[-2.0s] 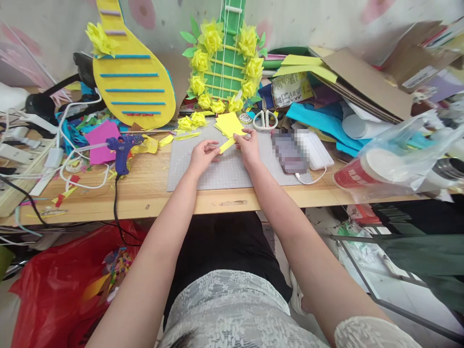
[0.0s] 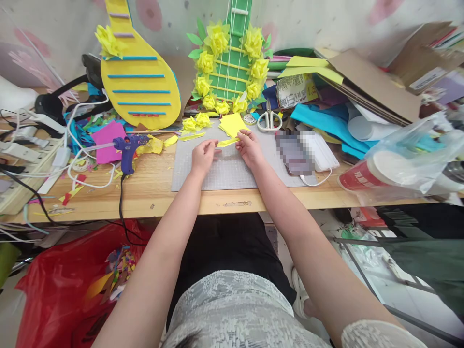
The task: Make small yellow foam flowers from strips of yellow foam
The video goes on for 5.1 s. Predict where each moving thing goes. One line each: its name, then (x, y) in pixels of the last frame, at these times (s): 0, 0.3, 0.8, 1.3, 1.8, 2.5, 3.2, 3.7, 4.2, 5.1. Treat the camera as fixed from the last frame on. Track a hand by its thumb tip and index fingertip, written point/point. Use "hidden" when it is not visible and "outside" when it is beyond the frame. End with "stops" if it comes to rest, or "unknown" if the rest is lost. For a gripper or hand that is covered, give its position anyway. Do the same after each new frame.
folded yellow strip: (227, 143) (226, 146) (223, 144) (222, 148) (223, 147) (227, 148) (227, 144) (214, 136) (214, 136) (211, 133)
left hand: (215, 142)/(219, 142) (220, 141)/(219, 145) (221, 148)/(218, 143) (227, 145)/(223, 143) (230, 150)/(227, 150) (228, 151)/(226, 153) (216, 145)/(216, 149) (204, 139)/(206, 142) stops
right hand: (236, 132)/(242, 131) (229, 140)/(237, 131) (226, 139)/(237, 134) (224, 139)/(233, 135) (224, 137)/(232, 137) (232, 137)/(233, 137) (236, 134)/(236, 136) (281, 134)/(277, 125) (302, 141)/(294, 136) (300, 145)/(288, 139)

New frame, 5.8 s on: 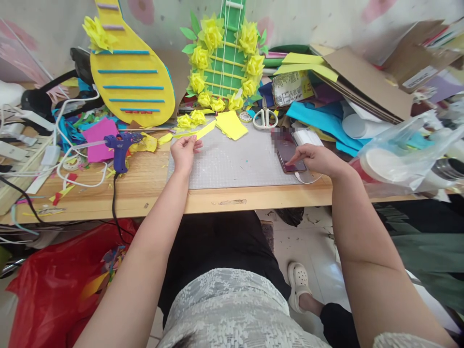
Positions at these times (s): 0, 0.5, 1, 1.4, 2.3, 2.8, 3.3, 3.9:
folded yellow strip: (205, 130) (208, 132) (212, 146) (216, 143) (189, 134) stops
thin yellow square sheet: hidden hidden hidden hidden (228, 122) (229, 122) (229, 121) (219, 150)
left hand: (194, 136)/(196, 139) (199, 137)/(200, 140) (210, 144)/(210, 148) (207, 143)/(207, 146) (180, 131)/(181, 135) (180, 130)/(172, 126) (199, 145)/(198, 131) (209, 156)/(213, 141)
right hand: (307, 164)/(292, 164) (269, 143)/(267, 133) (212, 145)/(215, 142) (222, 143)/(225, 141) (234, 136)/(233, 130) (239, 136)/(233, 131) (234, 132)/(234, 133) (229, 154)/(228, 151)

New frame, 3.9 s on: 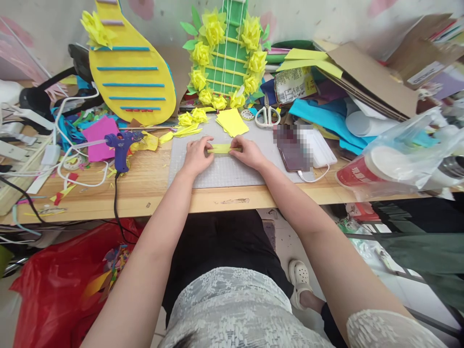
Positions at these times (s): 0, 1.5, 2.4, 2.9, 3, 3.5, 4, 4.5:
left hand: (211, 155)/(215, 140) (211, 147)/(213, 147) (218, 151)/(212, 147) (212, 151)/(212, 147) (207, 151)/(210, 146) (209, 151)/(211, 143) (212, 146)/(211, 139) (211, 150)/(205, 130)
right hand: (231, 153)/(230, 149) (234, 145)/(235, 144) (240, 150)/(237, 145) (230, 148)/(224, 144) (229, 149)/(224, 144) (229, 149)/(222, 145) (229, 144)/(221, 148) (218, 155)/(215, 157)

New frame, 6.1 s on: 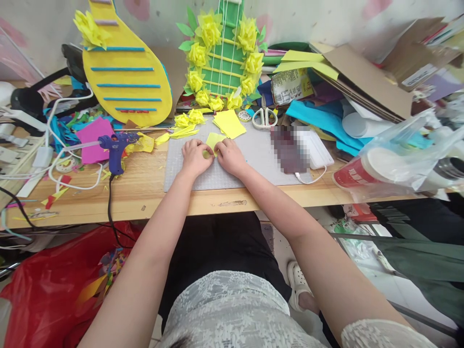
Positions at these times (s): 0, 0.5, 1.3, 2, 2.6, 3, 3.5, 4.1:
left hand: (212, 156)/(212, 155) (209, 158)/(212, 154) (209, 154)/(211, 154) (210, 152)/(209, 152) (210, 152)/(209, 152) (211, 152)/(209, 152) (209, 151)/(206, 147) (208, 154)/(208, 153)

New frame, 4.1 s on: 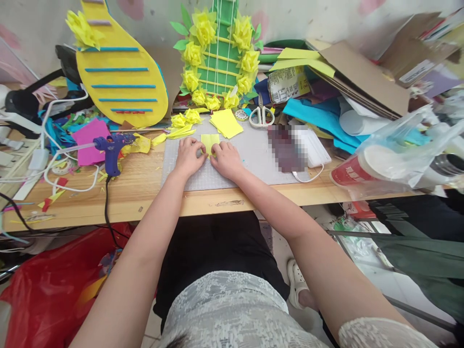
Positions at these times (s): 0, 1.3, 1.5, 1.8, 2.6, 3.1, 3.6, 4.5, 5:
left hand: (206, 154)/(205, 153) (202, 151)/(204, 146) (197, 151)/(203, 143) (194, 153)/(200, 146) (199, 150)/(197, 141) (201, 151)/(201, 143) (191, 144)/(194, 135) (201, 151)/(204, 141) (201, 155)/(203, 155)
right hand: (211, 156)/(212, 152) (228, 143)/(222, 138) (229, 142)/(221, 137) (230, 142)/(223, 137) (222, 149)/(216, 145) (221, 149)/(215, 146) (208, 151)/(204, 152) (212, 150)/(205, 150) (209, 154)/(208, 153)

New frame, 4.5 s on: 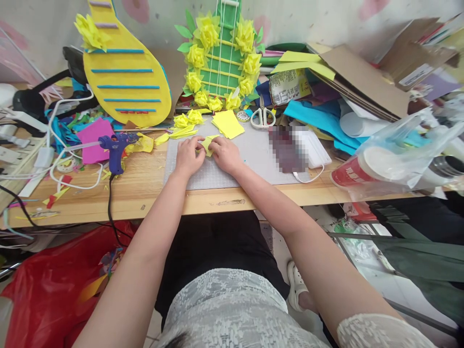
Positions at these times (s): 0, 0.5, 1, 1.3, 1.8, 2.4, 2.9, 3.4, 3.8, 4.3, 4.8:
left hand: (203, 151)/(206, 141) (203, 156)/(205, 155) (205, 152)/(204, 155) (206, 153)/(204, 155) (206, 153)/(206, 153) (211, 153)/(209, 152) (192, 153)/(202, 145) (199, 154)/(206, 153) (199, 153)/(207, 143) (200, 156)/(210, 143) (204, 157)/(211, 137)

